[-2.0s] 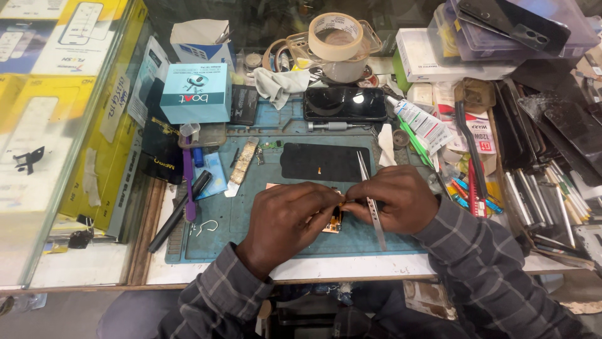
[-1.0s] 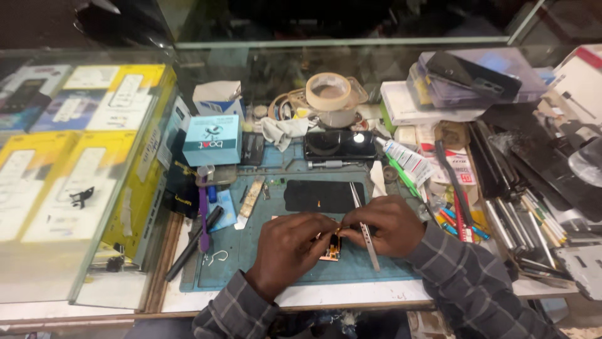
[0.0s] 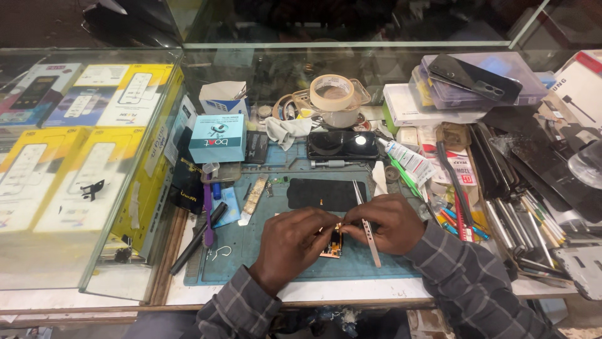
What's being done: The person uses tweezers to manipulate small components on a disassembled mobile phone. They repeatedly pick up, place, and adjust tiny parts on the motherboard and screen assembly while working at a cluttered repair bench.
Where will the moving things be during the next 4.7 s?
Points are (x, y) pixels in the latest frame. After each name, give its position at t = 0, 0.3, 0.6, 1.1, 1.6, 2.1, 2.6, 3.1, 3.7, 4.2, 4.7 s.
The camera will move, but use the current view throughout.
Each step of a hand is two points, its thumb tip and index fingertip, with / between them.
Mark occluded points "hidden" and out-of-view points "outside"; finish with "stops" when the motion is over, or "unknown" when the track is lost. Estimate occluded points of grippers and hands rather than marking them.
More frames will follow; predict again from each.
metal tweezers: (367, 224) (367, 224) (368, 224) (368, 224) (367, 223) (367, 224) (368, 224) (367, 224) (367, 225) (409, 193) (371, 219)
right hand: (346, 232)/(349, 222) (346, 231)/(349, 222) (348, 229)/(350, 223) (349, 228)/(348, 219) (348, 229)/(348, 220) (347, 229)/(349, 222) (347, 228)/(347, 222) (345, 229)/(347, 222) (346, 232)/(347, 223) (399, 184)/(365, 172) (345, 229)/(339, 209)

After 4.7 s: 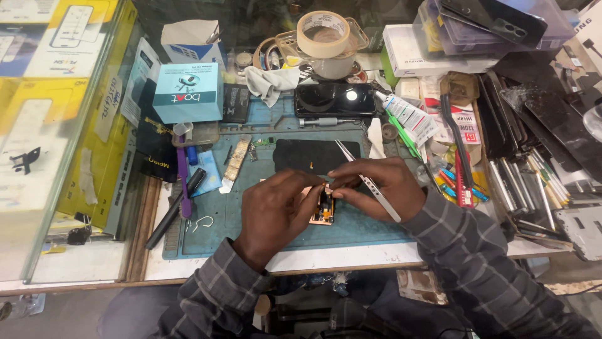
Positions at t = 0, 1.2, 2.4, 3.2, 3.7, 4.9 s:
metal tweezers: (370, 184) (364, 189) (363, 189) (360, 193) (363, 191) (407, 127)
left hand: (320, 189)/(321, 182) (322, 196)/(324, 188) (322, 197)/(319, 193) (325, 201)/(319, 196) (324, 199)/(323, 190) (315, 189)/(310, 185)
right hand: (340, 194)/(334, 172) (336, 198)/(335, 183) (337, 196)/(336, 181) (336, 196)/(335, 191) (337, 191)/(335, 192) (417, 110)/(383, 103)

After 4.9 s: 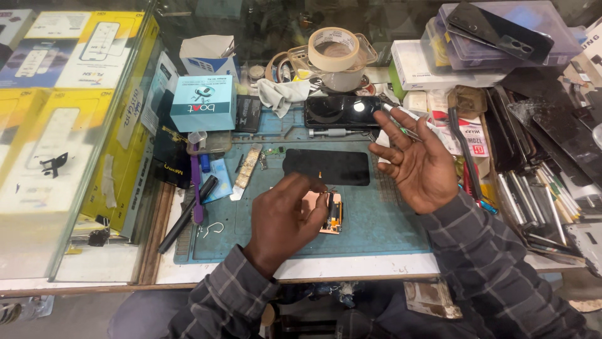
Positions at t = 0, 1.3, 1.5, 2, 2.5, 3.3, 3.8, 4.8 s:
metal tweezers: (416, 137) (424, 182) (427, 181) (417, 175) (370, 199) (372, 198) (376, 196) (369, 202)
left hand: (325, 197)/(320, 193) (298, 178)/(302, 178) (298, 178)/(304, 178) (310, 181)/(310, 177) (333, 208)/(330, 204) (330, 203)/(332, 192) (330, 202)/(332, 192) (332, 207)/(334, 199)
right hand: (426, 120)/(392, 113) (505, 165)/(408, 193) (508, 164)/(412, 190) (393, 201)/(393, 143) (345, 207)/(338, 194) (346, 201)/(342, 188) (346, 202)/(345, 188) (344, 207)/(343, 201)

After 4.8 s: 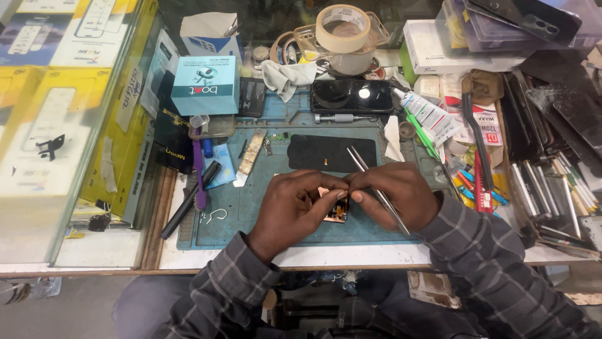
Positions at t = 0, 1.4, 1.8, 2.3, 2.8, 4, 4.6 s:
metal tweezers: (380, 192) (381, 193) (381, 195) (397, 189) (393, 202) (381, 207) (382, 199)
left hand: (341, 196)/(344, 188) (343, 199)/(343, 190) (345, 202)/(345, 194) (337, 191)/(337, 188) (332, 189)/(331, 186) (342, 204)/(339, 197) (344, 201)/(341, 191)
right hand: (354, 197)/(353, 190) (355, 196)/(355, 188) (353, 195)/(357, 188) (378, 188)/(357, 169) (363, 199)/(354, 175) (353, 200)/(352, 190) (355, 196)/(352, 186)

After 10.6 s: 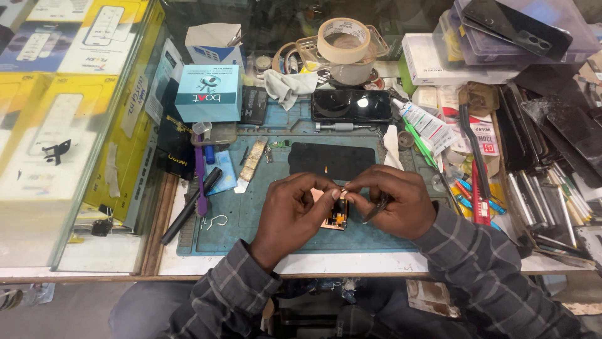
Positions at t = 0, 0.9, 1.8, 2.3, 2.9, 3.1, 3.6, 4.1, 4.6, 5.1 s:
metal tweezers: (381, 204) (429, 155) (386, 218) (384, 218) (431, 171) (430, 173) (424, 174) (436, 159) stops
tiny orange flex piece: (342, 194) hidden hidden hidden hidden hidden hidden (300, 172) (305, 177) (307, 176)
left hand: (336, 194)/(336, 189) (334, 193)/(332, 191) (345, 207)/(343, 202) (345, 209)/(342, 204) (334, 208)/(330, 207) (331, 205)/(325, 204) (319, 195)/(317, 195) (291, 176)/(291, 180) (297, 177)/(295, 184) (299, 177)/(301, 181)
right hand: (349, 201)/(350, 186) (403, 149)/(396, 107) (353, 207)/(346, 190) (351, 209)/(346, 193) (414, 159)/(394, 117) (412, 162)/(391, 118) (404, 165)/(378, 129) (425, 139)/(403, 117) (429, 132)/(397, 123) (424, 133)/(393, 126)

